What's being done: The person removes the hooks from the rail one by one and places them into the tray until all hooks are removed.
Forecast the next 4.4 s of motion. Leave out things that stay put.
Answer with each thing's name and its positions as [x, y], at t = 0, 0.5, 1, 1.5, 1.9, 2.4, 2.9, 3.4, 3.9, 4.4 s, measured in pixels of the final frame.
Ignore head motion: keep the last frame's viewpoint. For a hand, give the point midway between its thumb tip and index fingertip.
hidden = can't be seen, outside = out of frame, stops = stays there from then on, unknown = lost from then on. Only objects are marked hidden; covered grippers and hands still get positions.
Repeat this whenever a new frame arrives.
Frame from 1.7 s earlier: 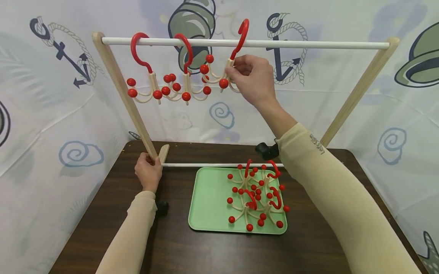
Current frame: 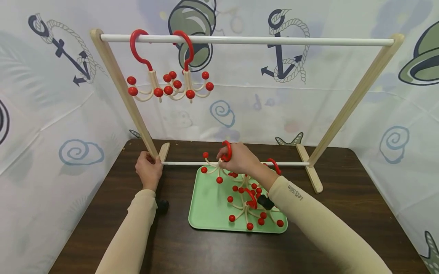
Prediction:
cream multi-prong hanger with red hook and balls: [222, 162] [221, 171] [225, 177] stops
right hand: [214, 162] [214, 168] [223, 173] [226, 172] [225, 172] [225, 158] [211, 107] [193, 71] [180, 76] [182, 79]

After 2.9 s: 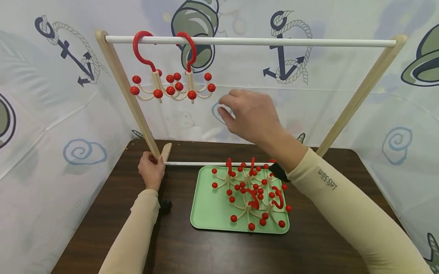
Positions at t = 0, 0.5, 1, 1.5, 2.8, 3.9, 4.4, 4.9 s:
cream multi-prong hanger with red hook and balls: [190, 78] [190, 78] [190, 78] [191, 78] [212, 69] [213, 157] [209, 179] [208, 182]
right hand: [213, 108] [195, 71] [183, 77] [185, 79] [206, 69] [208, 154] [202, 177] [200, 179]

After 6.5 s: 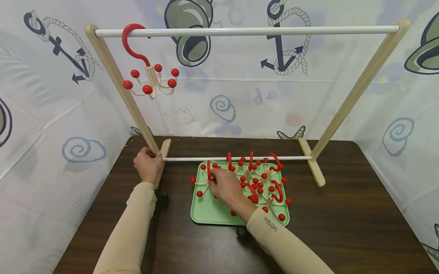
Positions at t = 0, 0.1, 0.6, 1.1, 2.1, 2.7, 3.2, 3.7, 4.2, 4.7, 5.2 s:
cream multi-prong hanger with red hook and balls: [151, 74] [151, 74] [151, 74] [151, 74] [151, 74] [148, 75] [157, 66] [170, 74] [193, 162] [207, 200] [214, 205]
right hand: [205, 181] [205, 181] [204, 173] [193, 148] [138, 65] [134, 67] [144, 57] [160, 65] [181, 156] [197, 199] [203, 202]

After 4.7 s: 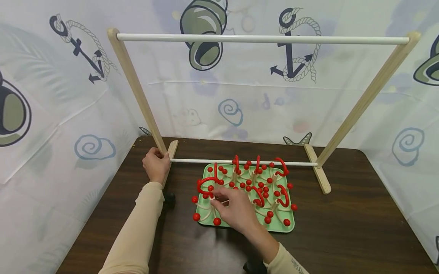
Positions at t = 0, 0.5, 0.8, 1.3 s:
right hand: [205, 199] [211, 202] stops

